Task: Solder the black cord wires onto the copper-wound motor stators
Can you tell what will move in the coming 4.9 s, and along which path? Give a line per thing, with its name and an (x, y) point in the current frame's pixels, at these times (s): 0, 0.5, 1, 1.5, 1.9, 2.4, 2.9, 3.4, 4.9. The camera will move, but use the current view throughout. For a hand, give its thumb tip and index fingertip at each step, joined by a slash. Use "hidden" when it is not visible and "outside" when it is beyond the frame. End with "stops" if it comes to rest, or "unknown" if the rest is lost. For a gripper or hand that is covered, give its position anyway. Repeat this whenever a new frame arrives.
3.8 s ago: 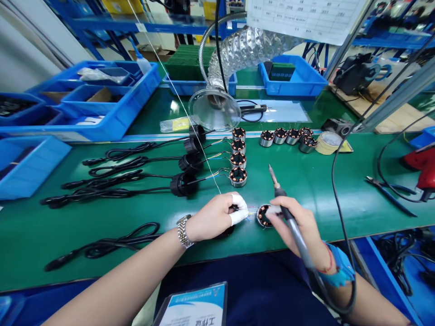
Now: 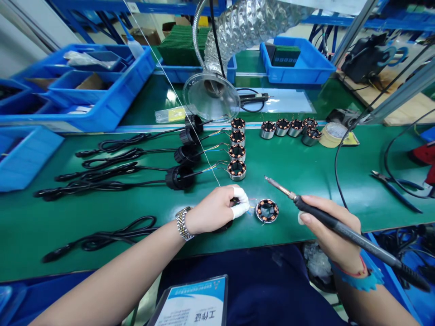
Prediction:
soldering iron: (330, 222) (329, 222) (312, 223) (274, 222) (275, 219) (279, 221) (281, 221) (295, 224) (335, 249)
black power cord with round cap: (222, 223) (222, 222) (222, 223) (220, 240) (219, 235) (219, 235) (220, 241) (222, 234) (222, 236)
thin solder wire: (184, 107) (185, 106) (182, 104) (156, 87) (94, 112) (103, 101) (164, 82) (179, 89) (190, 110)
left hand: (247, 208)/(243, 212) (247, 208)/(244, 212) (248, 208)/(244, 212) (251, 210)/(249, 218) (192, 237)/(202, 236) (210, 215)/(214, 219) (247, 217)/(251, 220) (251, 213)/(249, 220) (246, 215)/(246, 224)
right hand: (302, 215)/(302, 200) (301, 213)/(300, 198) (282, 218)/(286, 205) (261, 218)/(255, 209) (260, 220)/(260, 205) (259, 220)/(263, 202) (261, 221)/(264, 207) (268, 221)/(274, 203) (304, 241)/(293, 230)

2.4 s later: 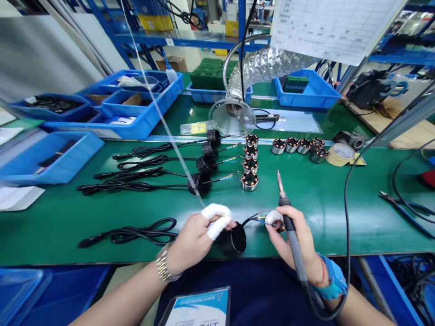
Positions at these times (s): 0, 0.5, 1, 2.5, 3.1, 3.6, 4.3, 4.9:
soldering iron: (290, 230) (293, 230) (306, 233) (343, 257) (338, 255) (339, 254) (343, 257) (341, 259)
thin solder wire: (163, 121) (206, 109) (215, 114) (220, 129) stops
left hand: (228, 219)/(230, 223) (261, 224)/(264, 227) (263, 220)/(262, 228) (259, 223)/(259, 231) stops
right hand: (271, 228)/(276, 211) (273, 229)/(277, 215) (279, 229)/(286, 213) (314, 249)/(304, 237) (311, 247)/(300, 237) (311, 247)/(300, 237) (315, 250)/(304, 239) (312, 250)/(300, 239)

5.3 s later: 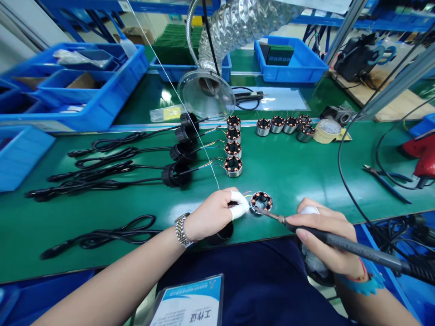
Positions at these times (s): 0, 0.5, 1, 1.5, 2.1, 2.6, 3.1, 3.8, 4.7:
soldering iron: (326, 237) (327, 239) (323, 241) (328, 242) (323, 242) (331, 241) (352, 227) (349, 160) (291, 212)
copper-wound motor stator: (261, 203) (261, 203) (261, 203) (261, 203) (261, 203) (261, 203) (261, 203) (261, 203) (267, 217)
thin solder wire: (185, 107) (185, 107) (185, 107) (186, 108) (186, 108) (186, 108) (183, 106) (176, 89) (172, 94)
left hand: (246, 209)/(246, 216) (246, 208)/(247, 215) (245, 208)/(247, 214) (246, 208)/(247, 215) (247, 208)/(248, 215) (246, 208)/(247, 214) (247, 208)/(248, 214) (248, 207)/(248, 214) (238, 201)/(240, 192)
right hand: (299, 231)/(286, 223) (301, 232)/(287, 224) (297, 233)/(284, 225) (303, 235)/(289, 226) (298, 234)/(285, 225) (306, 234)/(293, 223) (323, 221)/(315, 207) (331, 150)/(332, 139) (271, 208)/(270, 194)

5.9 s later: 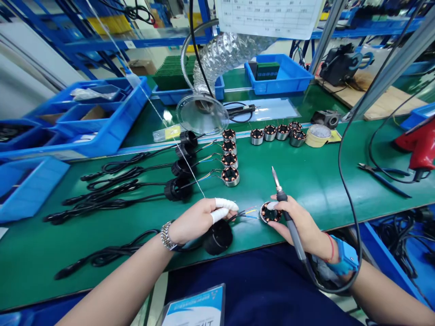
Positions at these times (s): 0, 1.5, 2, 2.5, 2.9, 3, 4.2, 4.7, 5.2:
soldering iron: (289, 220) (276, 204) (275, 205) (277, 203) (279, 203) (280, 203) (281, 201) (278, 204) (281, 206)
thin solder wire: (162, 120) (169, 112) (170, 111) (168, 112) (173, 113) (173, 113) (173, 116) (175, 116) (167, 115)
left hand: (233, 212)/(240, 215) (253, 209)/(256, 210) (253, 210)/(256, 207) (253, 210)/(255, 210) (253, 209)/(257, 209) (253, 209)/(257, 209) (254, 210)/(258, 211) (254, 210)/(258, 210) (251, 215)/(252, 211)
right hand: (272, 223)/(271, 210) (262, 205)/(260, 194) (262, 204)/(258, 194) (261, 205)/(259, 196) (261, 206)/(259, 196) (261, 206)/(259, 195) (262, 207)/(262, 191) (262, 207)/(260, 195) (268, 210)/(265, 197)

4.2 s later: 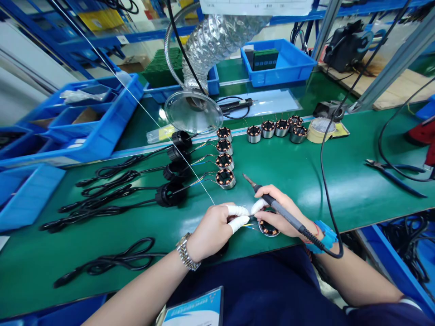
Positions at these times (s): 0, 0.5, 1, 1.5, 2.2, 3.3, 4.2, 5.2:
soldering iron: (277, 207) (274, 211) (278, 214) (273, 222) (272, 221) (276, 221) (279, 228) (278, 225)
thin solder wire: (151, 118) (154, 118) (141, 118) (144, 118) (154, 117) (150, 122) (153, 123) (158, 125)
left hand: (249, 217)/(253, 218) (248, 217)/(253, 217) (244, 224)/(247, 218) (244, 220)/(243, 226) (250, 218)/(249, 223) (247, 226)/(250, 219) (249, 227)/(250, 229) (252, 227)/(257, 223)
right hand: (258, 214)/(257, 197) (257, 214)/(255, 202) (264, 218)/(259, 205) (264, 220)/(257, 213) (257, 222)/(254, 207) (260, 222)/(259, 209) (262, 230)/(261, 216) (263, 227)/(262, 214)

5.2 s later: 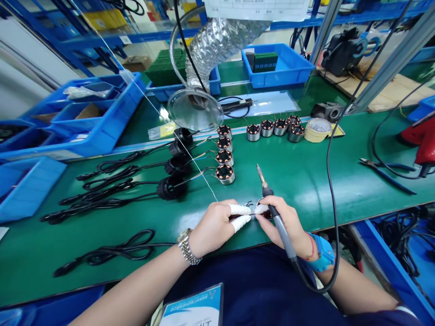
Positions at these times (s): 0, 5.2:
copper-wound motor stator: (266, 214) (234, 205)
black power cord with round cap: (215, 237) (169, 228)
red heat gun: (421, 139) outside
left hand: (250, 217)/(255, 215) (144, 152)/(158, 159)

